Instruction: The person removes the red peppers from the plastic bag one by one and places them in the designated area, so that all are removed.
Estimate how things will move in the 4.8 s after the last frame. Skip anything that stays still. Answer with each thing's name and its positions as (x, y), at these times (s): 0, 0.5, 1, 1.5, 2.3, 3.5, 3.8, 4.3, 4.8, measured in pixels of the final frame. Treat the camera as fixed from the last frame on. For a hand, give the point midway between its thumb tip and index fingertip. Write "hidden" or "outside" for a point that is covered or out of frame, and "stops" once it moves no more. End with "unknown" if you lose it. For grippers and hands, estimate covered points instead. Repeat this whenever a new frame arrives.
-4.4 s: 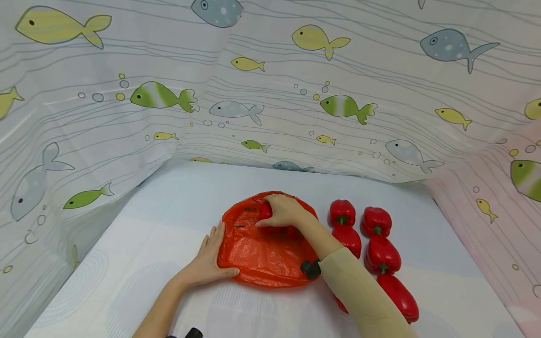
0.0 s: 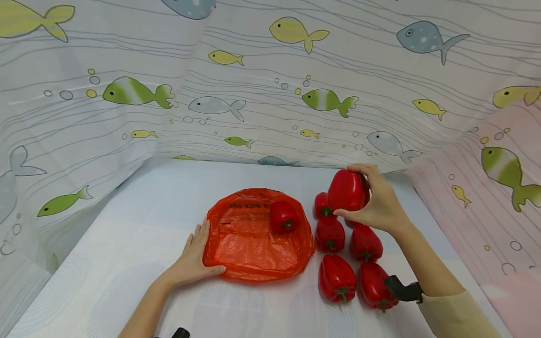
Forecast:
red bell pepper: (347, 192) (373, 198) (392, 206) (396, 220) (384, 228) (378, 229) stops
right hand: (340, 190) (366, 195) (383, 208) (385, 221) (377, 232) (358, 214) (349, 210) (332, 204) (308, 198)

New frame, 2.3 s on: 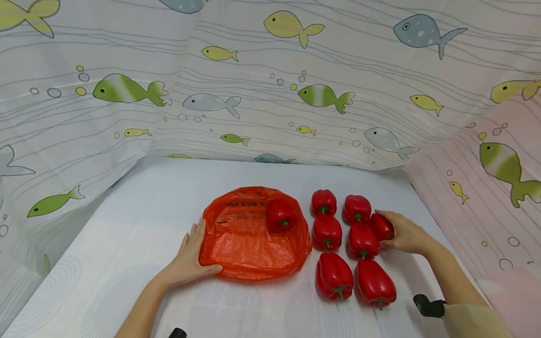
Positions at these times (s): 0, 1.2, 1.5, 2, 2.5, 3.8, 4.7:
right hand: (374, 230) (355, 212) (346, 209) (329, 202) (304, 197) (258, 200) (246, 199)

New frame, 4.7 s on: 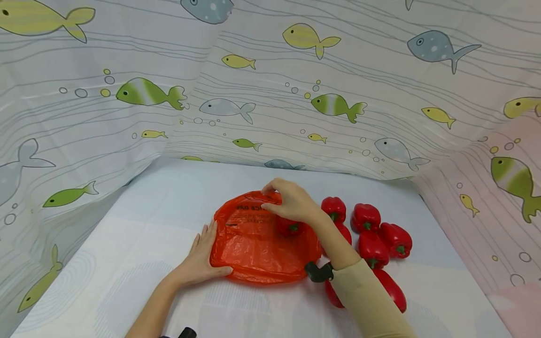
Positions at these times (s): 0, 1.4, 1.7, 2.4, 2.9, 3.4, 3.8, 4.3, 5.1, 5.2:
red bell pepper: (289, 223) (287, 221) (285, 220) (269, 208) (270, 194) (273, 189) (280, 188) (300, 192) (329, 196) (334, 197)
right hand: (258, 202) (273, 224) (271, 223) (258, 207) (259, 194) (262, 188) (270, 189) (288, 190) (320, 195) (324, 196)

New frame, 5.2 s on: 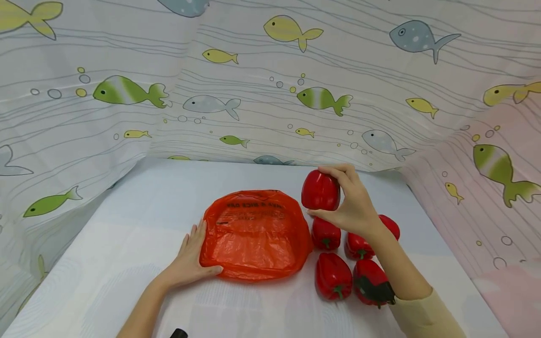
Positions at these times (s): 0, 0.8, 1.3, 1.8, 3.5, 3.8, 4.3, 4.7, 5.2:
red bell pepper: (320, 192) (354, 202) (371, 207) (385, 211) (413, 244) (410, 251) (404, 262) (397, 262) (396, 261)
right hand: (310, 191) (346, 201) (363, 207) (378, 212) (401, 244) (401, 253) (395, 265) (390, 264) (390, 264)

